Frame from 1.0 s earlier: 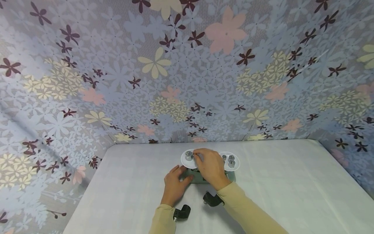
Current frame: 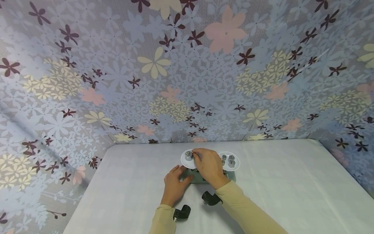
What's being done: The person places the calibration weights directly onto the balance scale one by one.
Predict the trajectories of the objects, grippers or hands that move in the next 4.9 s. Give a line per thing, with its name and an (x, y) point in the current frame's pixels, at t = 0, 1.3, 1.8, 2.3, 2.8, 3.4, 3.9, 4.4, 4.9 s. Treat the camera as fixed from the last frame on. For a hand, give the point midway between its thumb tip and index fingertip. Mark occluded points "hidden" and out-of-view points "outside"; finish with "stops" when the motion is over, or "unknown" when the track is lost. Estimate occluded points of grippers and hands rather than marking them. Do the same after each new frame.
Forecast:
right hand: (197, 152) (200, 163) (202, 173) (203, 180) (206, 183) (210, 185) (210, 187) (210, 189) (210, 190)

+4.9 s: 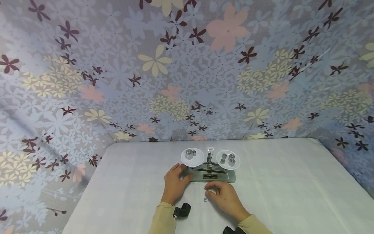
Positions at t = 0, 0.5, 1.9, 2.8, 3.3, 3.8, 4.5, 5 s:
tiny steel calibration weight: (206, 191) (206, 191) (206, 190) (205, 185) (203, 179) (199, 173) (197, 165) (196, 160)
right hand: (210, 189) (210, 189) (210, 188) (208, 184) (207, 178) (203, 173) (201, 165) (200, 159)

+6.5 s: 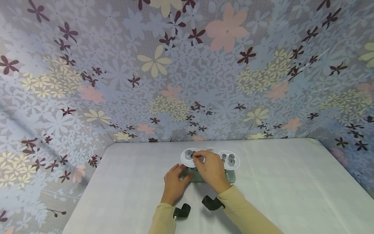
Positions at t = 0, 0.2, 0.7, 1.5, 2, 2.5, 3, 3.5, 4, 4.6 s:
right hand: (198, 155) (198, 155) (200, 156) (204, 167) (205, 174) (205, 182) (206, 186) (207, 189) (206, 193) (207, 196)

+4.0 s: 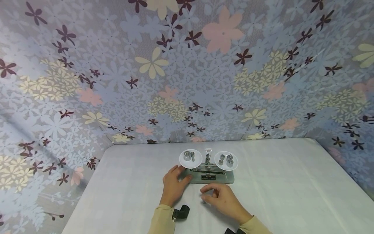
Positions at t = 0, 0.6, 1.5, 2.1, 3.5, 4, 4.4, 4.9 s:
small steel calibration weight: (204, 201) (204, 201) (204, 201) (203, 200) (202, 198) (201, 196) (200, 193) (197, 189)

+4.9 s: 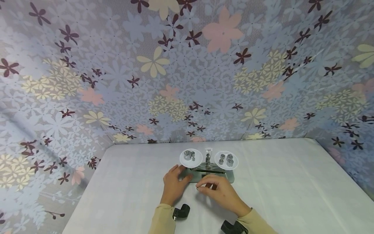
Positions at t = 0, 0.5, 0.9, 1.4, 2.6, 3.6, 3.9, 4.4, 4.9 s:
small steel calibration weight: (198, 188) (195, 183) (194, 178) (192, 172) (191, 163) stops
right hand: (202, 186) (200, 182) (199, 177) (197, 171) (195, 162) (195, 160) (195, 160) (196, 160) (200, 160)

